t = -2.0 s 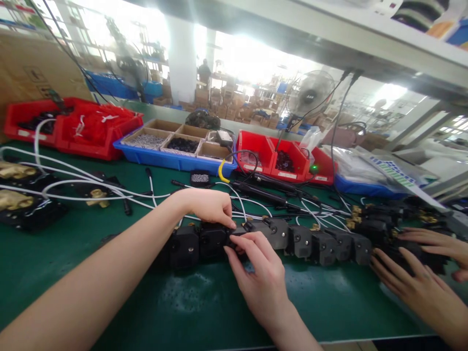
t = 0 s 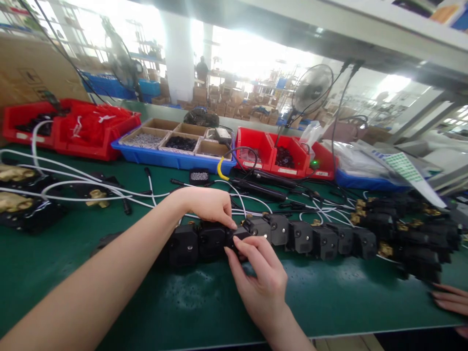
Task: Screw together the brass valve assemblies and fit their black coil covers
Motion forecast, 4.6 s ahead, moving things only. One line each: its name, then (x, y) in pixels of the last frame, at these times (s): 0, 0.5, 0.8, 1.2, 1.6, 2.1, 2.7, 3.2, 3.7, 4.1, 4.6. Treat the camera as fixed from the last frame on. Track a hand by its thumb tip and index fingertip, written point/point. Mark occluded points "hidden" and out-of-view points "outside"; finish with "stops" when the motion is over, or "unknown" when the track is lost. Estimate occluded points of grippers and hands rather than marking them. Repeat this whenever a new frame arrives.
small black rubber grommet: hidden hidden hidden hidden hidden hidden hidden hidden outside outside (268, 281)
left hand: (237, 229)/(218, 231) (238, 228)/(217, 230) (237, 228)/(216, 229) (237, 228)/(217, 230) (237, 227)/(218, 230) (237, 229)/(215, 229) (233, 327)/(226, 320) outside unknown
right hand: (234, 248)/(230, 244) (237, 248)/(230, 238) (236, 247)/(231, 247) (231, 243)/(235, 254) (236, 247)/(231, 249) (235, 246)/(227, 242) unknown

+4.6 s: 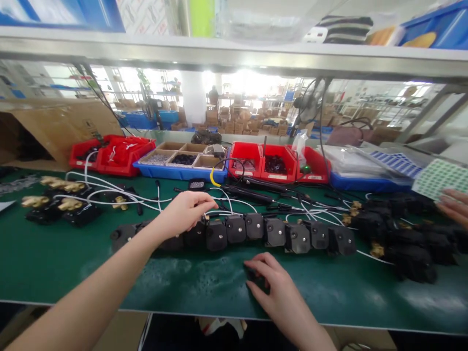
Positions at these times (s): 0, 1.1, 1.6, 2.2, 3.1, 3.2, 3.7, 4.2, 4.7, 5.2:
small black rubber grommet: (249, 273) (232, 225) stops
left hand: (216, 206)/(215, 214) (231, 221)/(234, 222) (231, 221)/(234, 222) (230, 221)/(233, 222) (230, 220)/(232, 222) (231, 221)/(233, 222) (230, 220)/(231, 221) (228, 222)/(231, 222) (234, 214)/(236, 225) (228, 323)/outside
right hand: (254, 279)/(242, 270) (237, 229)/(231, 225) (235, 227)/(236, 231) (233, 227)/(235, 231) (233, 228)/(233, 229) (233, 227)/(233, 229) (233, 226)/(231, 231) (235, 228)/(231, 226) (251, 253)/(243, 243) outside

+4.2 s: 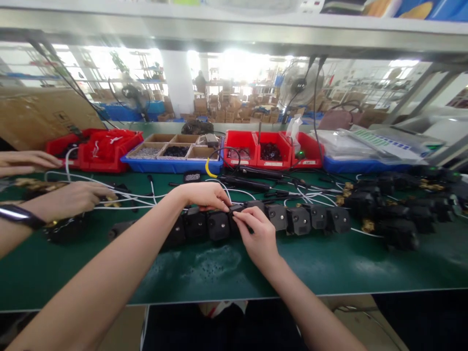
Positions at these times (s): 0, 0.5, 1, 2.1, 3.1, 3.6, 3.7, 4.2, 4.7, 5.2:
small black rubber grommet: hidden hidden hidden (281, 320) (263, 257) (251, 212) stops
left hand: (228, 213)/(230, 213) (236, 204)/(237, 215) (236, 308)/(250, 334) (278, 342)/outside (251, 207)/(252, 205) (254, 206)/(240, 212) (256, 204)/(238, 209) stops
right hand: (236, 218)/(231, 217) (254, 241)/(246, 232) outside/(231, 349) (282, 323)/(275, 317) (269, 257)/(259, 255) (255, 213)/(250, 211) (255, 213)/(251, 212) (253, 214)/(251, 216) (252, 214)/(254, 218) (252, 214)/(250, 216)

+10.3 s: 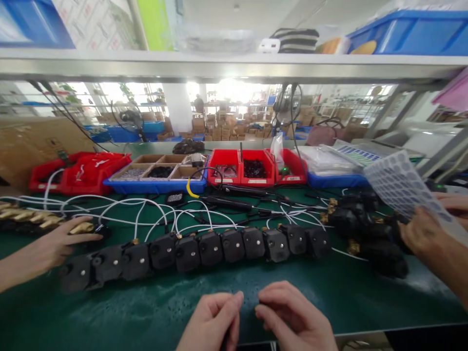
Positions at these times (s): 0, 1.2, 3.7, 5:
small black rubber grommet: (259, 303) (247, 239) hidden hidden
small black rubber grommet: hidden hidden (276, 293) (271, 244)
left hand: (240, 284)/(232, 334) (248, 236)/(250, 235) (261, 274)/(251, 310) (266, 240)/(278, 232)
right hand: (259, 307)/(256, 308) (251, 241)/(248, 244) (276, 294)/(272, 299) (274, 246)/(272, 241)

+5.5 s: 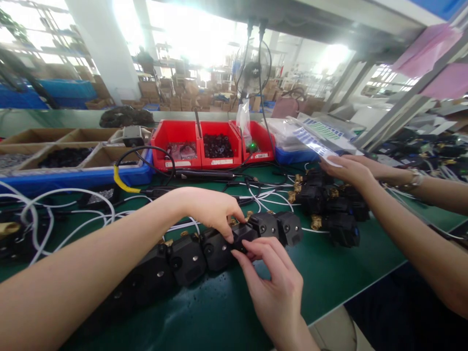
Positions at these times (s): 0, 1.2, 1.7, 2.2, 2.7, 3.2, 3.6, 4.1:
right hand: (242, 248)/(243, 249) (238, 252)/(245, 258) (238, 254)/(246, 264) (242, 256)/(238, 253) (241, 253)/(243, 256) (239, 252)/(243, 266) (237, 250)/(244, 265) (230, 257)/(250, 270)

